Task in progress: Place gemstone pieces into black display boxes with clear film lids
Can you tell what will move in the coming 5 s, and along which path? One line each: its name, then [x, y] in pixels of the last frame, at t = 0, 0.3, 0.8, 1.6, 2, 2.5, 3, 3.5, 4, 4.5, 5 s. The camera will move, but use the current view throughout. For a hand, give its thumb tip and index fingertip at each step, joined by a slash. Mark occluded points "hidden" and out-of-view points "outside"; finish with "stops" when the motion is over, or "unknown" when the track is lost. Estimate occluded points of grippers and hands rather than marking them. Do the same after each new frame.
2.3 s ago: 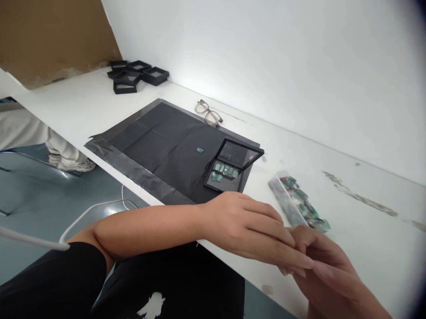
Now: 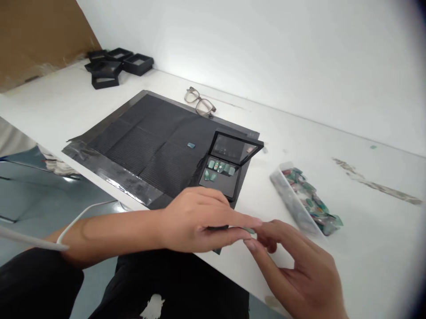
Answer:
clear plastic tub of green pieces: [306, 201] [306, 201] [306, 201] [306, 201] [306, 201] [306, 201] [306, 201] [306, 201] [306, 201] [303, 216] [288, 204]
small green gemstone piece: [252, 232] [247, 229] [239, 225] [248, 232] [221, 182] [220, 180] stops
left hand: [248, 231]/[260, 221] [242, 233]/[251, 209] [240, 239]/[245, 208] [228, 228]/[240, 205] [195, 196]/[206, 178] [200, 201]/[210, 175] [199, 202]/[211, 178] [199, 200]/[210, 177] [194, 204]/[211, 185] [285, 230]/[298, 214] [283, 235]/[282, 215]
right hand: [248, 235]/[250, 237] [258, 234]/[260, 231] [242, 232]/[238, 220] [239, 234]/[243, 223] [219, 187]/[224, 184] [220, 184]/[223, 181] [219, 182]/[221, 183] [218, 180]/[222, 181] [321, 210]/[312, 210] [325, 193]/[323, 188] [303, 199]/[299, 198]

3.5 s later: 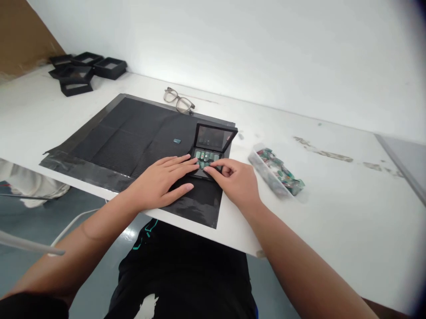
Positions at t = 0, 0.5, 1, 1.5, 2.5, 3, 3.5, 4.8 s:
clear plastic tub of green pieces: [276, 172] [276, 172] [276, 183] [263, 177] [263, 182] stops
dark green gemstone piece with glittering studs: hidden hidden hidden hidden [298, 167] [267, 180] [286, 169] [285, 179]
left hand: [192, 187]/[199, 167] [188, 190]/[201, 172] [264, 196]/[272, 182] [264, 200]/[261, 186] [264, 204]/[262, 191] [263, 209]/[263, 194] [262, 209]/[263, 195] [280, 206]/[282, 182]
right hand: [207, 167]/[210, 168] [285, 172]/[280, 174] [289, 163]/[288, 160] [276, 172]/[273, 172] [292, 176]/[297, 176] [274, 180]/[270, 181] [292, 178]/[290, 177] [287, 193]/[283, 196]

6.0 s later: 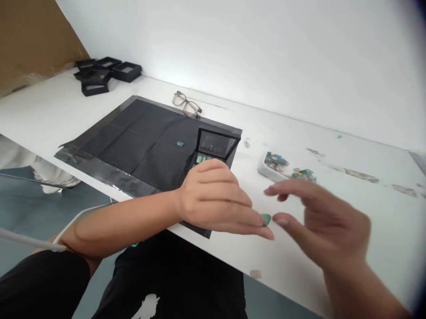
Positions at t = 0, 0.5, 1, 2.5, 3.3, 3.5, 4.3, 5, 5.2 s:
black display box with clear film lid: [213, 153] [213, 153] [213, 153] [212, 164] [211, 163] [215, 156] stops
clear plastic tub of green pieces: [288, 172] [288, 172] [288, 172] [288, 172] [288, 172] [288, 172] [270, 192] stops
dark green gemstone piece with glittering studs: [266, 219] [263, 215] [272, 238] [222, 176] [215, 169] stops
left hand: [271, 225]/[258, 213] [264, 231]/[257, 219] [270, 271]/[252, 248] [204, 147]/[208, 129] [198, 138]/[201, 122] [187, 134]/[192, 123] [278, 224]/[255, 204] [273, 222]/[256, 204] [274, 222]/[259, 205]
right hand: [269, 205]/[274, 189] [262, 220]/[257, 205] [273, 239]/[272, 248] [220, 174]/[231, 181] [332, 155]/[337, 154] [334, 169]/[336, 168] [280, 190]/[275, 190] [278, 184]/[275, 188] [298, 179]/[296, 179]

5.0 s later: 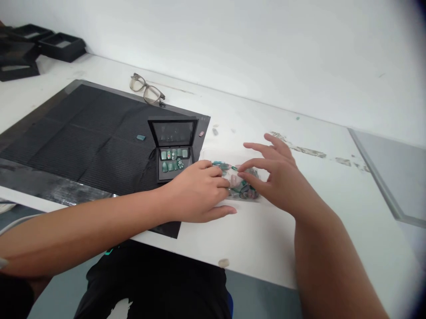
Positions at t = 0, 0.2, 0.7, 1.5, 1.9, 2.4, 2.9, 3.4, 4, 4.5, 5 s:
clear plastic tub of green pieces: [235, 181] [237, 181] [230, 179] [225, 171] [225, 171] [240, 157] [230, 154] stops
small green gemstone piece: hidden [254, 165] [272, 183] [252, 194] [225, 196] [178, 192] [209, 225] [205, 219] [199, 187] [186, 164] [182, 166]
left hand: [237, 210]/[224, 194] [238, 211]/[227, 195] [241, 202]/[231, 192] [245, 195]/[250, 197] [221, 190]/[224, 193] [189, 192]/[182, 189] [210, 218]/[202, 213] [209, 211]/[210, 209] [134, 140]/[124, 127] [90, 99]/[109, 99] [163, 136]/[174, 118]
right hand: [242, 171]/[241, 175] [255, 166]/[254, 166] [271, 182]/[278, 177] [251, 194]/[252, 190] [239, 226]/[235, 193] [241, 171]/[239, 166] [215, 244]/[198, 207] [212, 224]/[199, 208] [201, 192]/[200, 186] [191, 167]/[191, 163] [214, 152]/[214, 143]

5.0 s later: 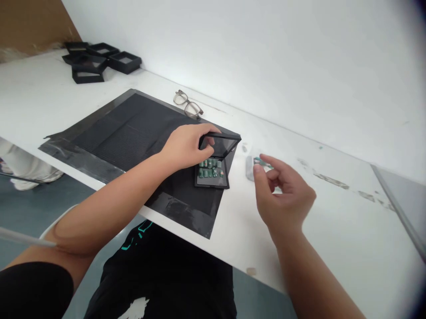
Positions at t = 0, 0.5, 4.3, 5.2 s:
black display box with clear film lid: [213, 165] [217, 176] outside outside
black display box with clear film lid: [89, 64] [89, 64] [107, 93] [266, 186]
left hand: [208, 146]/[219, 133] [221, 216]/[235, 180] [110, 96]/[106, 91] [240, 205]/[254, 177]
right hand: [257, 167]/[255, 159] [232, 190]/[226, 190] unknown

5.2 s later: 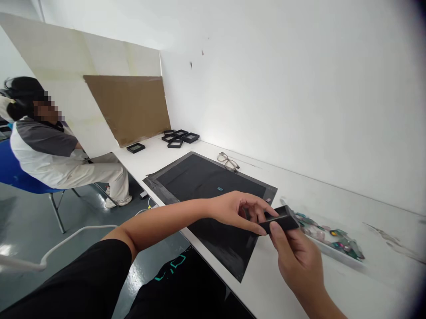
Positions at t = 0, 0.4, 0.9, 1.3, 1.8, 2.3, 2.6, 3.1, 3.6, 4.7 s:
black display box with clear film lid: [280, 221] [277, 229] [267, 229] [266, 232] [261, 208] [269, 203] [267, 220] [267, 228] [262, 213] [266, 209]
left hand: [265, 239]/[280, 220] [270, 272]/[300, 207] [255, 266]/[290, 219] [258, 272]/[289, 218] [253, 252]/[277, 199] [265, 194]/[272, 187] [267, 264]/[296, 199] [257, 277]/[299, 209] [275, 218]/[278, 198] [266, 203]/[272, 198]
right hand: [272, 222]/[270, 240] [286, 219]/[292, 249] [271, 232]/[272, 244] [271, 226]/[278, 247] [274, 228]/[262, 232] [265, 223]/[268, 228] [277, 216]/[274, 232] [276, 226]/[278, 239] [249, 232]/[254, 239] [258, 228]/[263, 230]

